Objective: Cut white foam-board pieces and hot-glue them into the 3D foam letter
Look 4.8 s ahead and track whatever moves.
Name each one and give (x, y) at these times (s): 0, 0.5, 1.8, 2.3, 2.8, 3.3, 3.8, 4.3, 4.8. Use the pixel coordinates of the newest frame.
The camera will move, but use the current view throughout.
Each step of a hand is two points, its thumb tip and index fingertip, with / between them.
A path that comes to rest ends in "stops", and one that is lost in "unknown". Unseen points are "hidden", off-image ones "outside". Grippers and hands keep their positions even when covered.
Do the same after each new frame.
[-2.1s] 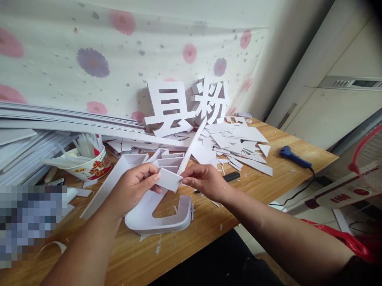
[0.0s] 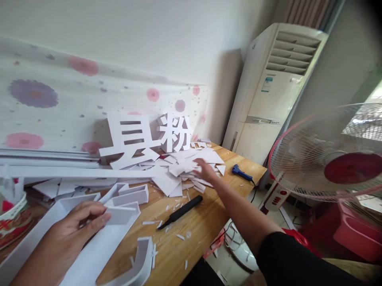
small rectangular white foam piece: (119, 216) (127, 231) (123, 221) (123, 219) (123, 222) (122, 220) (116, 217) (114, 216) (110, 212)
blue hot glue gun: (241, 173) hidden (162, 208) (164, 205) (162, 209) (162, 209) (162, 207) (162, 206) (166, 200)
left hand: (116, 208)/(112, 212) (122, 227)/(115, 235) (116, 216)/(110, 229) (117, 218)/(111, 228) (119, 217)/(111, 232) (116, 218)/(110, 230) (110, 215)/(104, 227) (107, 215)/(99, 229) (97, 212)/(91, 226)

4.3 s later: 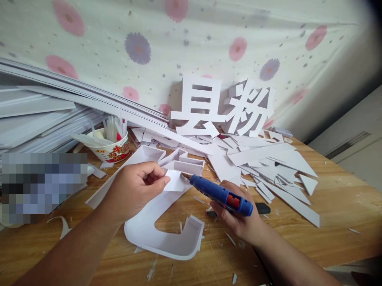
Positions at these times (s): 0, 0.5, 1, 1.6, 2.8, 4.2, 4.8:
small rectangular white foam piece: (174, 181) (171, 175) (175, 175) (175, 176) (171, 170) (184, 216) (186, 216)
blue hot glue gun: (222, 196) (230, 192) (236, 190) (237, 192) (234, 201) (256, 168) (256, 170)
left hand: (169, 178)/(162, 186) (162, 170)/(156, 179) (169, 169)/(165, 175) (169, 170)/(165, 177) (165, 167)/(162, 173) (179, 216)/(173, 223) (184, 219)/(178, 227)
right hand: (213, 202)/(218, 204) (219, 198)/(229, 204) (223, 198)/(221, 200) (223, 200)/(220, 200) (221, 209)/(231, 216) (238, 178)/(242, 178) (237, 182)/(240, 181)

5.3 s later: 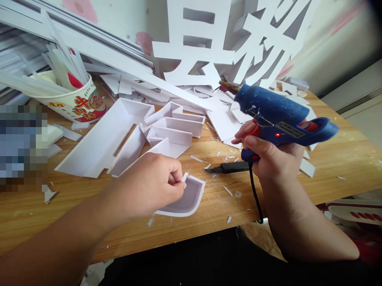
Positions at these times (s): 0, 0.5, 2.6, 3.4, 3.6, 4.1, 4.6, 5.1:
small rectangular white foam piece: (184, 180) (186, 181) (187, 190) (187, 188) (187, 187) (182, 186) (186, 185) (186, 185)
blue hot glue gun: (281, 118) (227, 143) (216, 157) (213, 156) (212, 157) (213, 156) (212, 157) (208, 157)
left hand: (182, 184)/(176, 192) (183, 185)/(177, 193) (170, 192)/(167, 202) (184, 189)/(177, 194) (184, 189)/(176, 197) (171, 173)/(169, 187) (188, 183)/(183, 188) (186, 185)/(175, 196)
right hand: (244, 137)/(249, 135) (206, 161)/(213, 153) (191, 183)/(204, 171) (192, 179)/(203, 166) stops

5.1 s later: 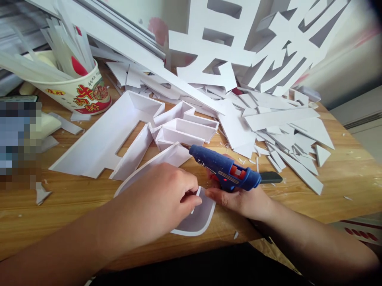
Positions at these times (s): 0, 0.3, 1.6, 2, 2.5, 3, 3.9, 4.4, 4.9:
blue hot glue gun: (224, 169) (221, 168) (346, 149) outside (323, 176) outside outside (355, 170) (361, 177)
left hand: (196, 197)/(184, 207) (197, 196)/(184, 206) (226, 184)/(222, 171) (256, 174)/(249, 182) (264, 144)/(255, 153) (234, 199)/(214, 181) unknown
right hand: (205, 192)/(216, 180) (206, 192)/(217, 180) (304, 169)/(298, 154) (316, 166)/(308, 154) (278, 196)/(259, 169) (347, 168)/(312, 149) (362, 170)/(367, 173) (340, 173)/(350, 175) unknown

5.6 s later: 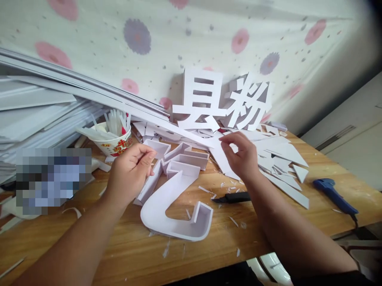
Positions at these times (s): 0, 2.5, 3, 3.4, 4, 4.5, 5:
black utility knife: (235, 198) (235, 198) (235, 198) (235, 198) (236, 197) (180, 194) (171, 185)
long white foam strip: (119, 104) (99, 162) (81, 157) (67, 162) (70, 162) (34, 155) (32, 150)
left hand: (153, 154)/(153, 157) (134, 178)/(123, 173) (141, 182)/(131, 190) (140, 188)/(128, 201) (142, 188)/(127, 198) (140, 190)/(132, 194) (139, 190)/(133, 192)
right hand: (224, 144)/(219, 144) (180, 198)/(174, 190) (180, 200)/(173, 194) (178, 201)/(172, 193) (252, 202)/(236, 193) (192, 193)/(181, 177) (182, 172)/(176, 178)

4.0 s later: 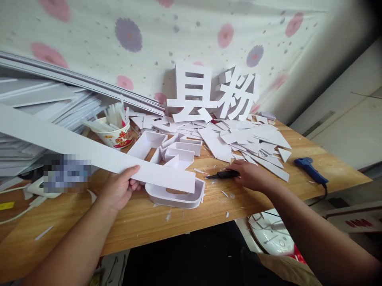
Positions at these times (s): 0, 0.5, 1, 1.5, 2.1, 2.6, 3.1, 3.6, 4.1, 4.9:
black utility knife: (226, 175) (176, 169) (168, 163) (166, 163) (162, 163) (167, 160) (186, 158) (207, 138) (216, 161) (260, 168)
long white foam strip: (81, 148) (48, 142) (45, 138) (45, 138) (52, 143) (38, 137) (16, 144) (31, 141) (137, 140) (173, 105)
left hand: (144, 167)/(132, 176) (142, 169)/(136, 173) (141, 168)/(137, 172) (142, 170)/(136, 175) (144, 172)/(136, 181) (142, 172)/(124, 189) (152, 185)/(120, 215) (172, 196)/(138, 228) (182, 172)/(158, 186) (210, 121)/(193, 133)
right hand: (239, 177)/(226, 172) (186, 168)/(176, 157) (177, 152)/(173, 159) (173, 153)/(173, 157) (165, 153)/(171, 150) (171, 146)/(176, 147) (197, 135)/(197, 141) (223, 123)/(223, 129) (225, 160)/(217, 152) (229, 163)/(209, 159)

